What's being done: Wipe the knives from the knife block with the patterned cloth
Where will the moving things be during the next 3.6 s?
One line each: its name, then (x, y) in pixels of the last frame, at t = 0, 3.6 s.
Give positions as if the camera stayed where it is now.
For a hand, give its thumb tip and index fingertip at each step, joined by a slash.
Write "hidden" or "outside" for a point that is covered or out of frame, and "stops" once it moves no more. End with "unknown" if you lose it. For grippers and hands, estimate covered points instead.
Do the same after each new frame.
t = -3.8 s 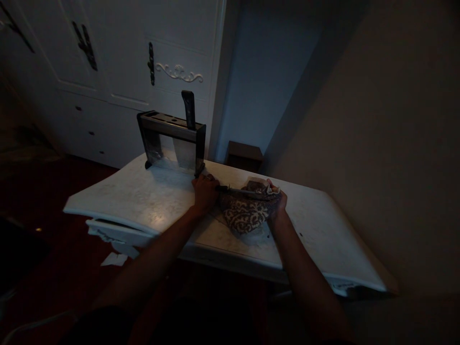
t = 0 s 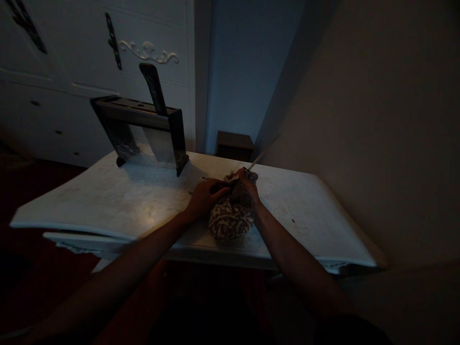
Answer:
slim black-handled knife: (241, 173) (229, 174)
left hand: (229, 190)/(227, 187) (221, 184)/(221, 182)

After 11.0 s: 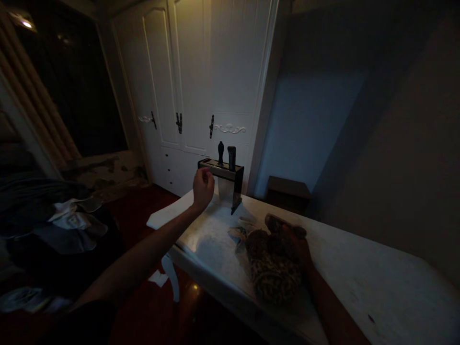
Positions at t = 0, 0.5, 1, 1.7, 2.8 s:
brown patterned cloth: (273, 264) (274, 264) (288, 269) (302, 291) outside
left hand: (211, 174)/(210, 170) (242, 222)/(244, 223) (255, 241)/(259, 232) (250, 242)/(257, 237) (249, 233)/(251, 235)
right hand: (283, 227)/(280, 235) (290, 226)/(290, 229) (276, 227)/(284, 221) (290, 255)/(288, 251) (453, 318)/outside

